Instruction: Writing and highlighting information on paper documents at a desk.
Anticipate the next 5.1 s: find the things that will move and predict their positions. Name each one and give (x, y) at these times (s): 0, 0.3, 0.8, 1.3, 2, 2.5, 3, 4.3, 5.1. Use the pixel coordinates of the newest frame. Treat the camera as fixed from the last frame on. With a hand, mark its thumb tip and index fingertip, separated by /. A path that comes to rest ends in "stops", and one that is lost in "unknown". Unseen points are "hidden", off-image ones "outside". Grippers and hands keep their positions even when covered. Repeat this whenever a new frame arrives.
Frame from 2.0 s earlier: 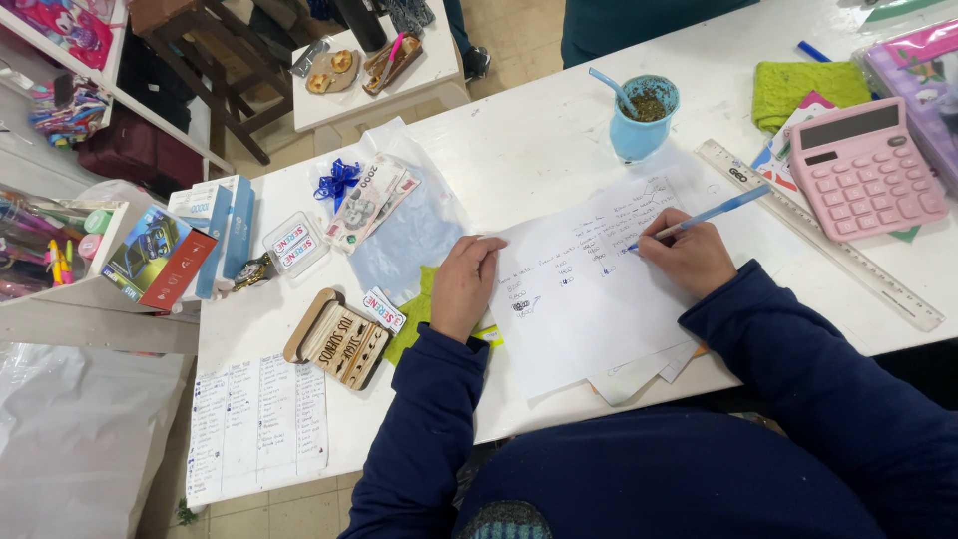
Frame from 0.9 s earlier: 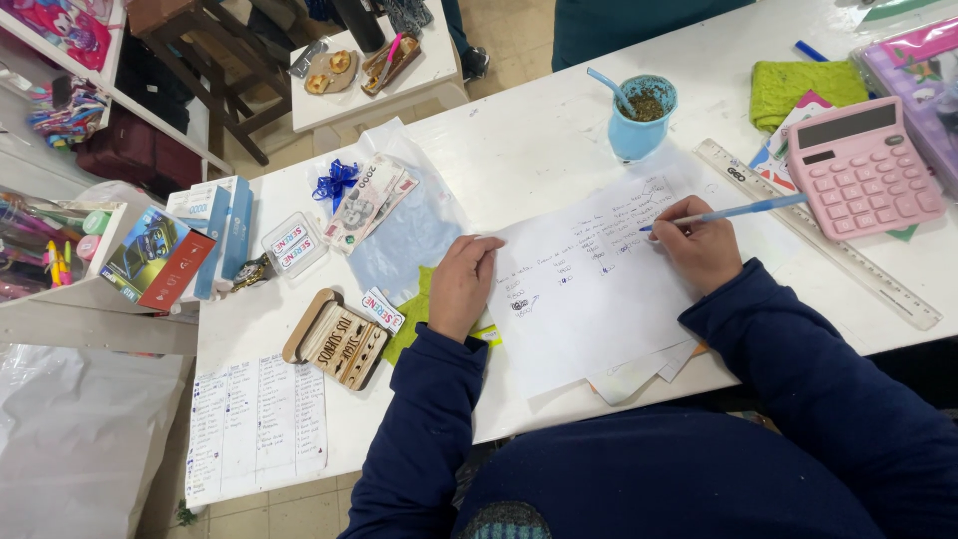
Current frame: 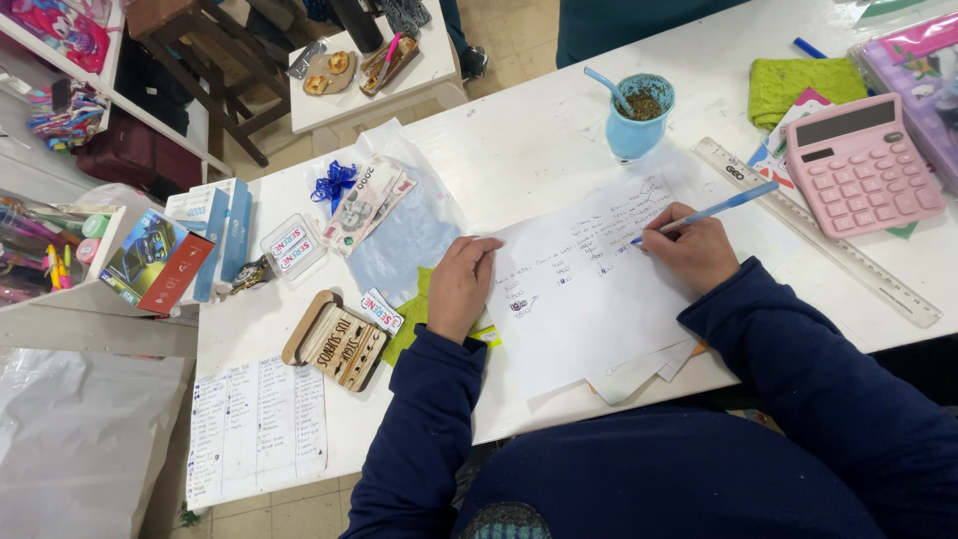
blue ballpoint pen: (705, 214) (703, 212) (704, 208) (701, 208) (717, 205) (713, 207) (712, 209) (727, 202) (716, 207)
right hand: (648, 236)/(651, 236) (646, 235)/(650, 235) (648, 232)/(653, 233) (646, 231)/(652, 233) (650, 224)/(653, 224) (651, 225)/(652, 223) (649, 227)/(650, 224) (659, 214)/(659, 213) (652, 223)/(654, 220)

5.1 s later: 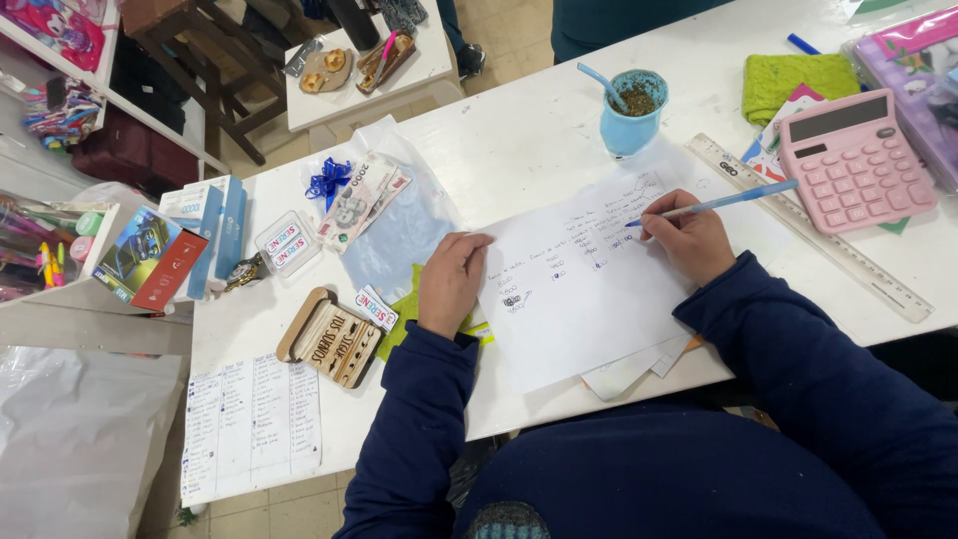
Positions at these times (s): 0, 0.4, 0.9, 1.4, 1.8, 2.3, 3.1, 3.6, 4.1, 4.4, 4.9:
blue ballpoint pen: (711, 204) (710, 205) (709, 205) (717, 212) (696, 216) (682, 220) stops
right hand: (648, 220)/(650, 217) (647, 221)/(648, 219) (645, 224)/(646, 221) (649, 223)/(650, 217) (632, 238)/(629, 232) (625, 244)/(629, 244) stops

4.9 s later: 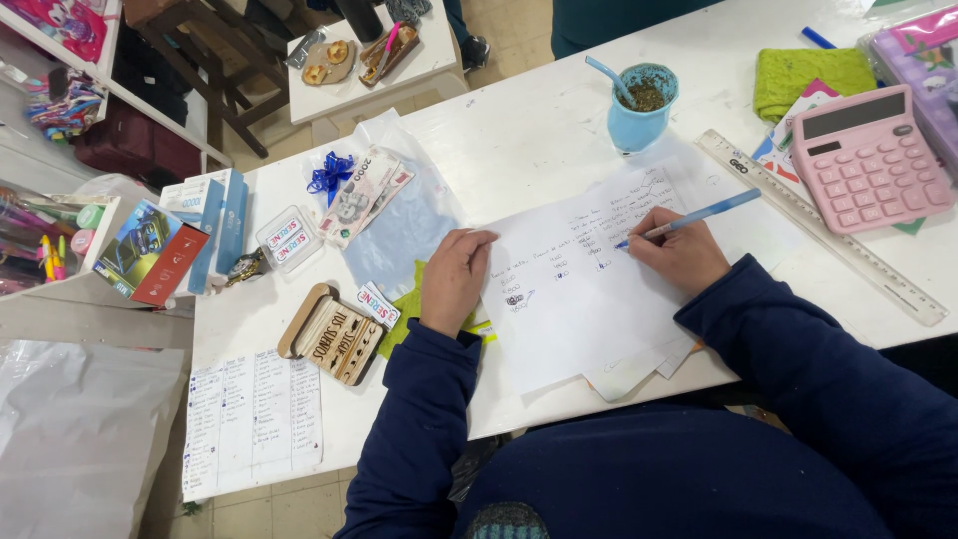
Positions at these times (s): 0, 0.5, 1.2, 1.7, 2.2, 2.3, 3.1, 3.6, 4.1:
blue ballpoint pen: (689, 219) (723, 213) (724, 203) (718, 204) (720, 198) (716, 198) (703, 208) stops
right hand: (631, 244)/(637, 245) (655, 214)/(654, 208) (656, 219)/(653, 213) (653, 221)/(650, 217) (654, 222)/(653, 220) (652, 225)/(651, 225) (642, 235)/(646, 234) stops

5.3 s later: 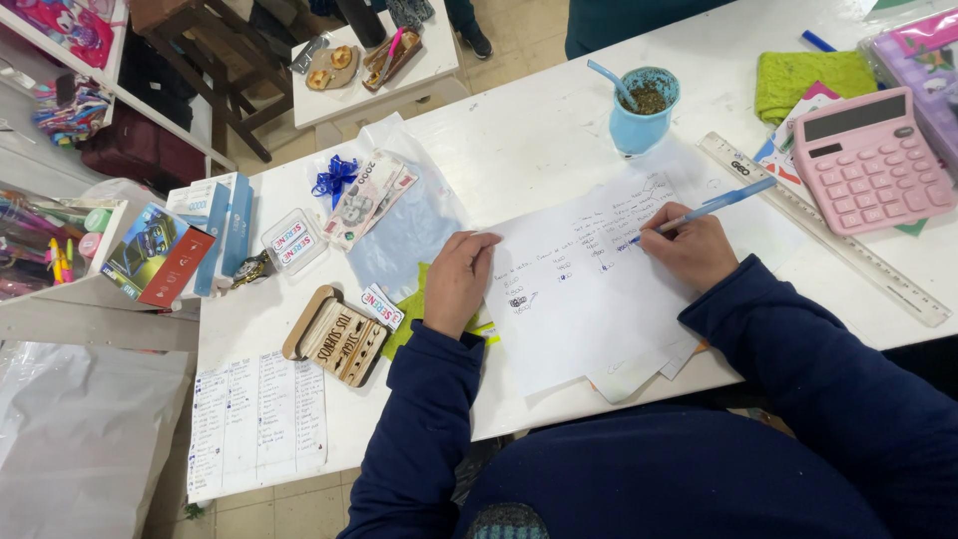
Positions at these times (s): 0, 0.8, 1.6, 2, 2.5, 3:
blue ballpoint pen: (702, 211) (703, 218) (690, 218) (701, 217) (699, 237) (722, 217)
right hand: (645, 236)/(648, 237) (640, 237)/(643, 232) (633, 245)/(639, 244) (634, 238)/(637, 233) (645, 223)/(633, 229) (674, 199)/(658, 220)

